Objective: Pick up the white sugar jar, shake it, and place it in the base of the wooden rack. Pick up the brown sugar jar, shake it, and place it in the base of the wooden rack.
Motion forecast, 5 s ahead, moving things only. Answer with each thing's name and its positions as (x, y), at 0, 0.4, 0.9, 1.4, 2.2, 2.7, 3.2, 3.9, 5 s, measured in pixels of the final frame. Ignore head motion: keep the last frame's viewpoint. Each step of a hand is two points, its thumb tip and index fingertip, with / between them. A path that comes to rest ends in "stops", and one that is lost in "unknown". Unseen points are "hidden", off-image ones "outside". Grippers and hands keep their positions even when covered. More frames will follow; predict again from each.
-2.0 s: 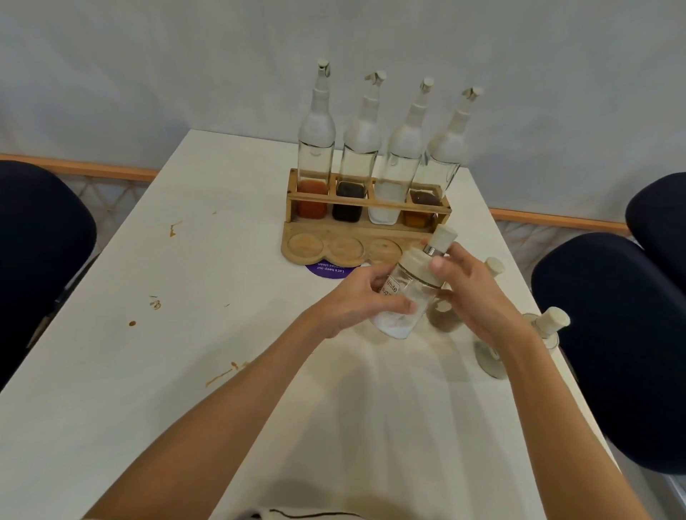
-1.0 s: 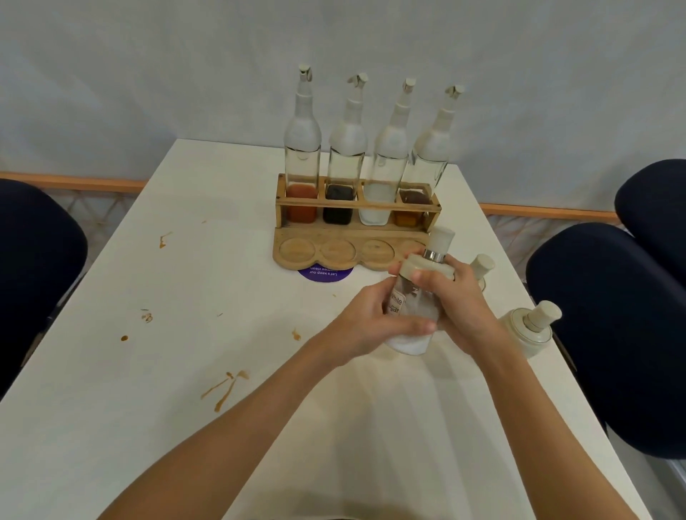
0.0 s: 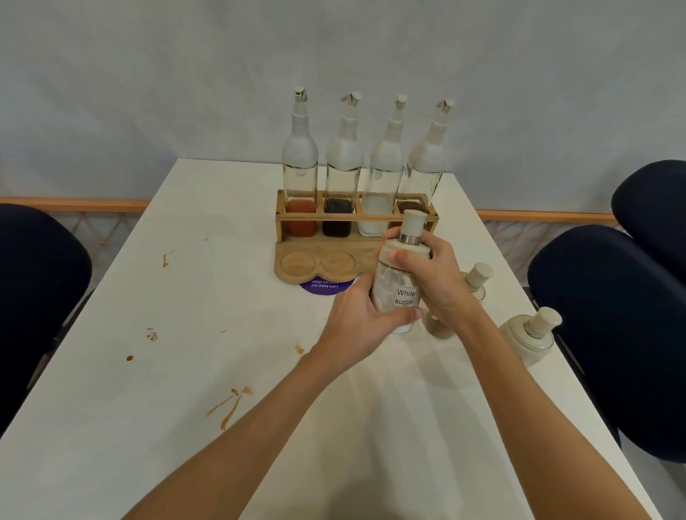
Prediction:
white sugar jar: (399, 281) (335, 243) (295, 235) (295, 240) stops
brown sugar jar: (454, 306) (454, 306) (454, 306) (454, 306) (454, 306) (450, 302) (419, 281) (402, 286) (408, 296)
left hand: (420, 307)/(399, 281) (354, 265)/(341, 237) (310, 258)/(289, 227) (310, 266)/(288, 236) (408, 261)/(408, 222) (467, 328)/(454, 288) (449, 291)/(423, 252) (435, 265)/(404, 238) (430, 283)/(409, 240)
right hand: (384, 254)/(383, 236) (338, 253)/(336, 217) (299, 246)/(304, 217) (297, 251)/(307, 222) (462, 255)/(462, 236) (467, 275)/(456, 259) (410, 307)/(437, 265) (392, 304)/(412, 274) (404, 311)/(416, 282)

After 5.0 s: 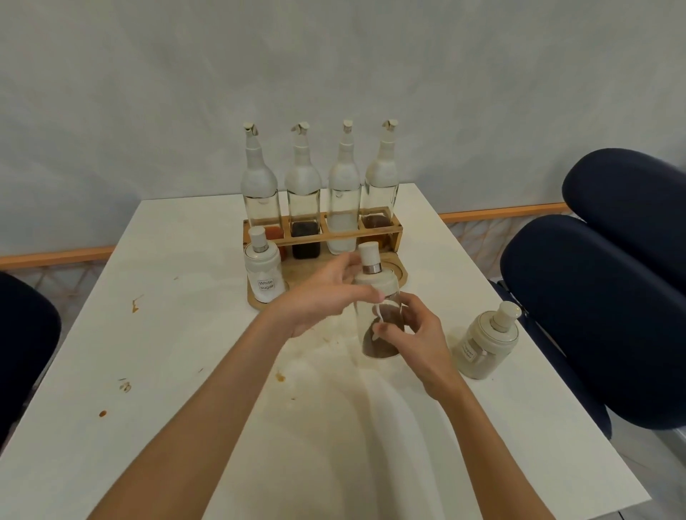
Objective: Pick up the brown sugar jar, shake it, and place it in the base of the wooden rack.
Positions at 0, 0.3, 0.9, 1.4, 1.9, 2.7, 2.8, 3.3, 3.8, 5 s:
brown sugar jar: (377, 309) (373, 308) (371, 300) (364, 317) (357, 302) (355, 310) (354, 305) (334, 256) (311, 264) (311, 261)
left hand: (392, 295)/(371, 255) (399, 281)/(355, 255) (399, 275)/(357, 253) (390, 305)/(379, 276) (392, 289)/(360, 274) (382, 307)/(372, 282) (378, 305)/(373, 280) (315, 275)/(311, 263) (306, 309)/(308, 277) (360, 281)/(361, 256)
right hand: (374, 324)/(382, 294) (369, 323)/(379, 292) (348, 328)/(377, 276) (341, 353)/(350, 312) (331, 329)/(363, 289) (331, 346)/(340, 314) (331, 338)/(339, 294) (316, 266)/(336, 235) (296, 278)/(313, 249) (392, 251)/(388, 224)

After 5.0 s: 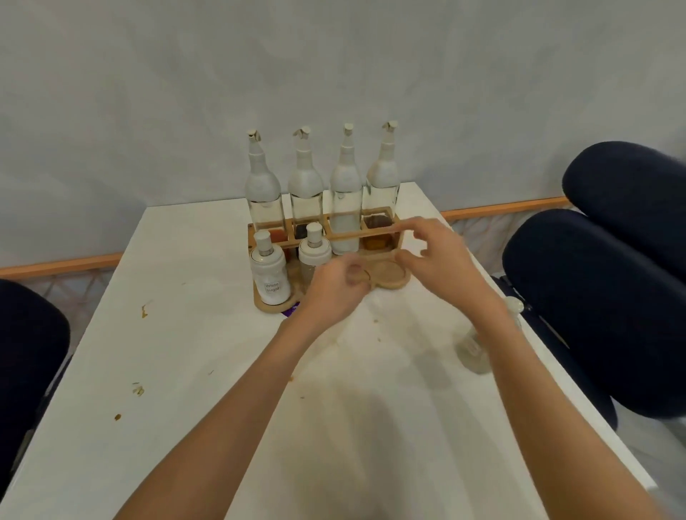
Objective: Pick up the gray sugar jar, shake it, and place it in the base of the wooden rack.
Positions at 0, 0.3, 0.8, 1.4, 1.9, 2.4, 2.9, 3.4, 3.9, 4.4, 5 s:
gray sugar jar: (486, 342) (486, 342) (495, 339) (416, 305) (382, 302) (385, 306) (371, 302) stops
left hand: (365, 281)/(366, 256) (456, 317)/(452, 285) (511, 354)/(492, 325) (434, 321)/(417, 273) (405, 294)/(384, 256) (400, 297)/(375, 254) (400, 282)/(355, 256) (402, 271)/(359, 256) (402, 272)/(371, 263) (392, 284)/(382, 275) (394, 279)/(388, 270)
right hand: (396, 251)/(391, 224) (482, 285)/(487, 261) (473, 335)/(498, 296) (404, 342)/(409, 302) (370, 340)/(378, 298) (371, 336)/(383, 307) (357, 335)/(373, 297) (358, 327)/(370, 292) (343, 329)/(366, 285) (347, 345)/(357, 308) (354, 342)/(350, 308)

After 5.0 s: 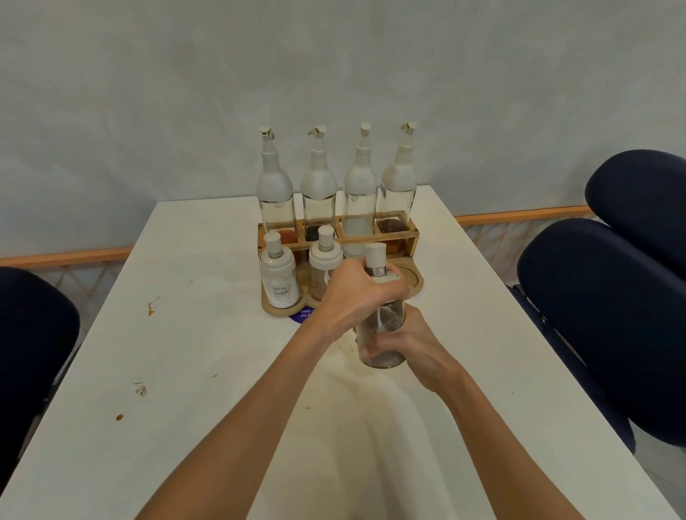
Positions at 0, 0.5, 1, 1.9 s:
gray sugar jar: (379, 314) (417, 254) (373, 261) (367, 263)
left hand: (408, 290)/(402, 280) (376, 275)/(380, 263) (375, 293)/(360, 265) (370, 303)/(351, 272)
right hand: (363, 355)/(360, 318) (397, 271)/(410, 239) (358, 278)/(371, 243) (353, 282)/(365, 245)

